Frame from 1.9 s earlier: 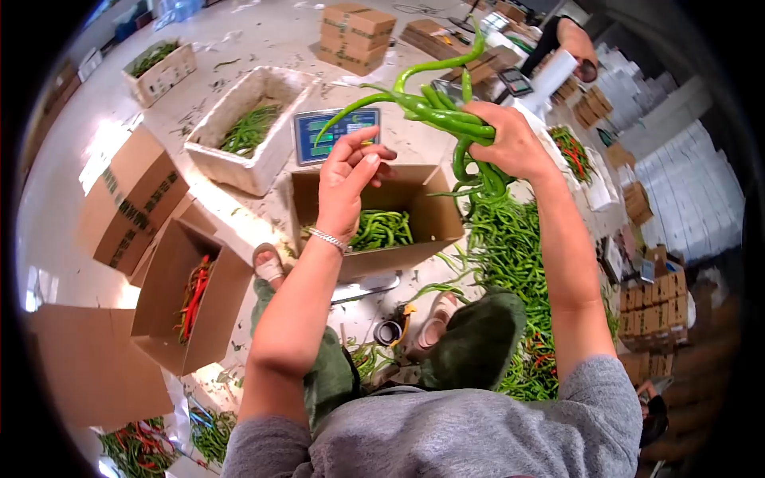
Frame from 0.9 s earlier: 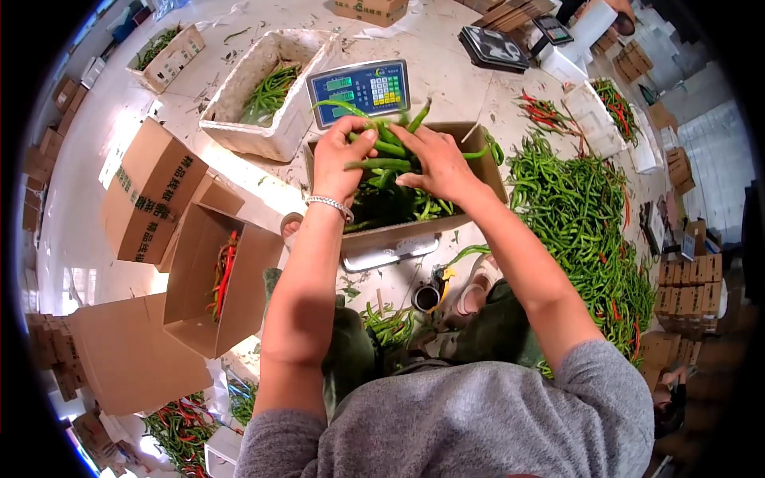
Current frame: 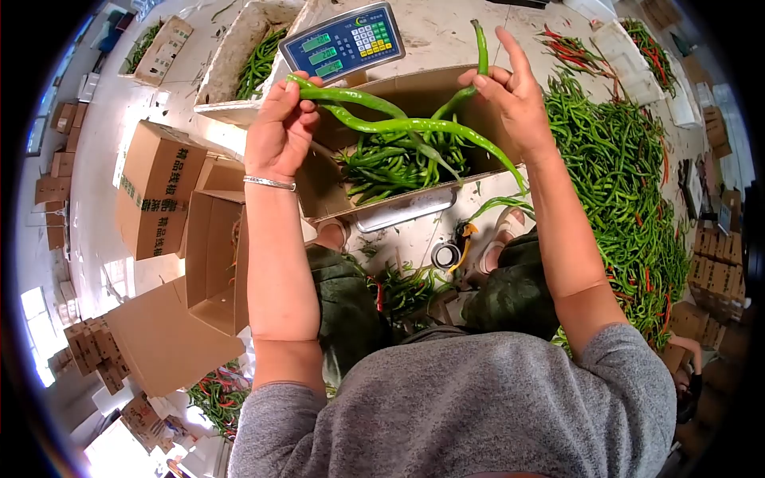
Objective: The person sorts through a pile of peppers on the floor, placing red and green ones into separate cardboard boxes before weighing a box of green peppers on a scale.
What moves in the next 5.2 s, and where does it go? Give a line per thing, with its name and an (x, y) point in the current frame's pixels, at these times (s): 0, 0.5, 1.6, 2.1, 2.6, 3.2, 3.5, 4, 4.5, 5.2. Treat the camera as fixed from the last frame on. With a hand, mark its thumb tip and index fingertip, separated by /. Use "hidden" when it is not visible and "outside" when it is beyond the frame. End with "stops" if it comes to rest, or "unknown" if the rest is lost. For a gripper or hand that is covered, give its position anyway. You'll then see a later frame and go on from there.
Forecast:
open cardboard box of green peppers: (400, 146) (400, 146) (400, 146) (400, 146) (400, 146) (400, 146) (400, 146) (400, 146) (400, 146) (400, 171)
bunch of long green peppers: (382, 114) (409, 117) (439, 132) (152, 34) hidden hidden hidden hidden hidden hidden
left hand: (291, 85)/(301, 77) (365, 73)/(367, 63) (452, 136)/(453, 112) outside (408, 153)/(415, 134) (375, 134)/(377, 124) (407, 148)/(420, 135) (397, 137)/(418, 134) (458, 211)/(463, 209) (450, 289)/(453, 271)
right hand: (478, 79)/(483, 47) (441, 133)/(425, 111) (448, 97)/(422, 88) (560, 74)/(550, 63) (576, 78)/(566, 70) (577, 86)/(564, 75) (565, 78)/(551, 69) (554, 77)/(540, 69) (535, 80)/(523, 73) (451, 222)/(445, 216)

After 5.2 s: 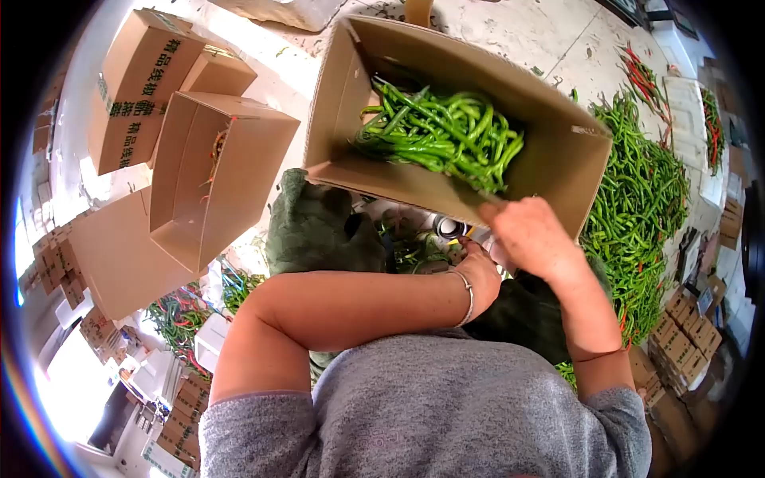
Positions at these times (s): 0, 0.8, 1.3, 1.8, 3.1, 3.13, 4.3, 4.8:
open cardboard box of green peppers: (452, 131) (468, 120) (440, 106) (440, 106) (440, 106) (440, 106) (446, 118) (457, 58)
curved green pepper: hidden hidden hidden (369, 77) (393, 66) (389, 76) hidden hidden
right hand: (502, 228)/(497, 216) (493, 207)/(474, 180) (418, 100)/(416, 92) (392, 80)/(388, 67) (435, 90)/(442, 83) (437, 98)/(445, 87) (405, 153)/(371, 133) (413, 87)/(409, 73)

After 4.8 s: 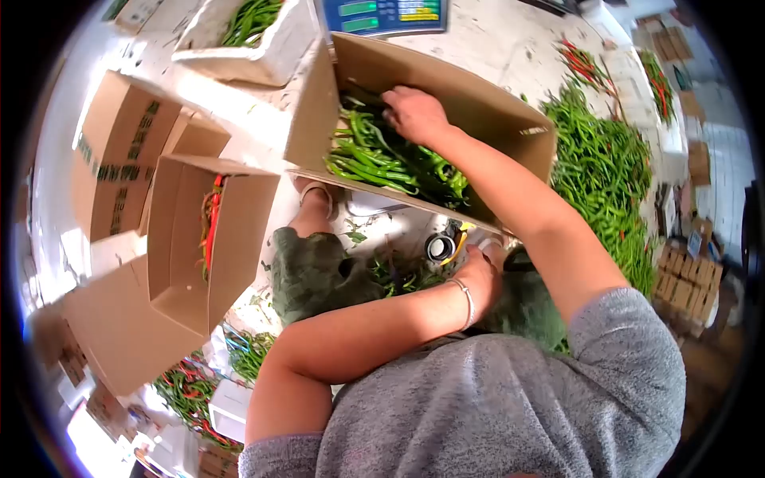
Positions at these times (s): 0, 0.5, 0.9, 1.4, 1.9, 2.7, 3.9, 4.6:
bunch of long green peppers: hidden hidden (523, 201) (520, 188) (535, 201) (556, 205) (547, 202) (554, 195)
left hand: (482, 289)/(479, 281) (514, 221)/(548, 195) (547, 150)/(578, 138) (525, 221)/(522, 218) (525, 188)/(520, 187) (542, 195)/(540, 197) (534, 195)/(530, 195) (534, 189)/(532, 188)
right hand: (387, 125)/(381, 113) (616, 143)/(610, 129) (552, 220)/(552, 216) (510, 195)/(511, 191) (538, 260)/(542, 253) (551, 242)/(553, 240) (536, 231)/(538, 222) (541, 210)/(541, 202)

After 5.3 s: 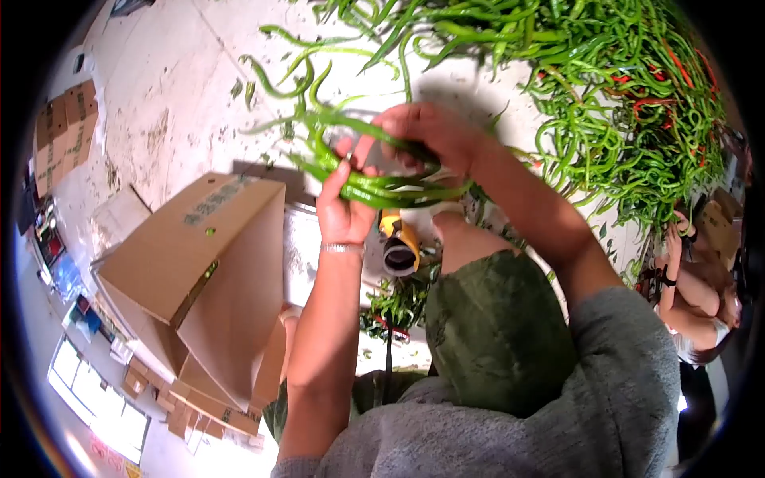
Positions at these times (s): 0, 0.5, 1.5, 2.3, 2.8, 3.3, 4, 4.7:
bunch of long green peppers: (365, 186) (342, 183) (328, 194) (322, 195) (317, 196) (308, 162) (293, 185) (278, 228)
small handful of green peppers: hidden hidden (326, 42) (328, 52) (320, 105) (303, 141) hidden hidden
curly green pepper: (277, 93) (277, 93) (277, 93) (277, 93) (277, 93) (277, 93) (285, 101) (326, 90)
left hand: (341, 166)/(348, 141) (339, 171)/(344, 163) (320, 189)/(322, 172) (318, 186)/(321, 169) (316, 184)/(320, 168) (328, 166)/(323, 148) (309, 195)/(302, 163) (316, 258)/(304, 198)
right hand: (388, 125)/(374, 134) (369, 145)/(371, 123) (379, 32)/(405, 35) (362, 60)/(358, 51) (354, 118)/(356, 105) (350, 194)/(349, 170) (310, 72)/(300, 71) (360, 113)/(342, 96)

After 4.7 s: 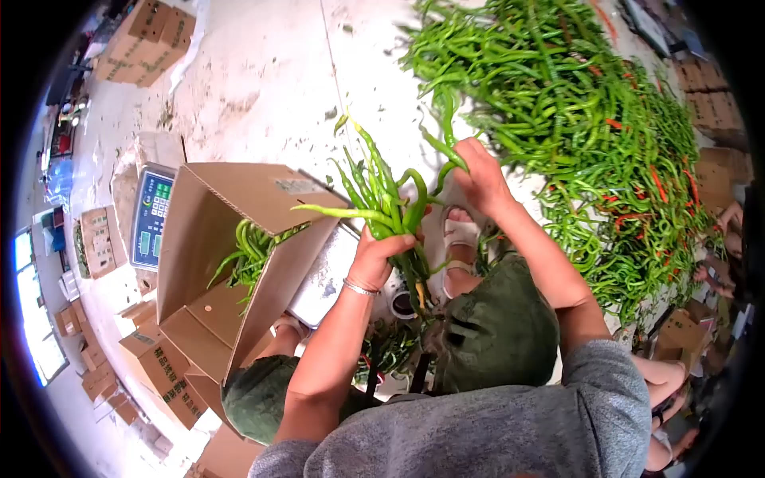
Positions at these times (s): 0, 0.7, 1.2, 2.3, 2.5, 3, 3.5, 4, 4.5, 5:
bunch of long green peppers: (388, 215) outside outside outside outside outside (167, 347) (219, 318) hidden hidden
curly green pepper: (445, 149) outside outside outside outside hidden hidden hidden hidden hidden
left hand: (411, 241)/(412, 204) outside outside outside outside outside/(132, 476) (181, 360)/(147, 322) (194, 325)/(188, 307) (268, 404)/(272, 389) (337, 393)/(341, 384)
right hand: (459, 172)/(456, 157) outside outside outside outside (533, 407)/(554, 405) (552, 404)/(568, 395) (555, 392)/(569, 377) (458, 414)/(464, 392) (216, 264)/(209, 270)

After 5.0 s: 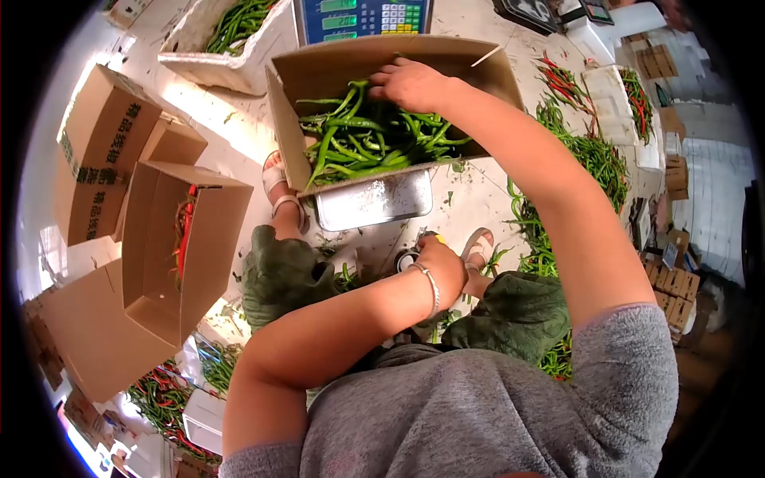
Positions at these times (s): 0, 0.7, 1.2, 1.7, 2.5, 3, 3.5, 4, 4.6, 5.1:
long green pepper: hidden (429, 111) (449, 101) (427, 105) hidden hidden hidden hidden hidden hidden
clump of green peppers: hidden hidden hidden hidden hidden (556, 202) (556, 202) (568, 204) (567, 215) (567, 218)
long green pepper: hidden hidden hidden hidden hidden hidden hidden (595, 192) (578, 192) (518, 192)
left hand: (443, 283)/(440, 278) (439, 296)/(446, 286) (448, 301)/(458, 282) (451, 303)/(457, 287) (454, 288)/(457, 279) (460, 285)/(472, 268) (499, 251)/(497, 245) (585, 196)/(582, 188) (560, 206)/(559, 196) (501, 197)/(497, 196)
right hand: (403, 99)/(376, 92) (456, 130)/(450, 129) (489, 102)/(491, 93) (489, 111)/(494, 105) unknown

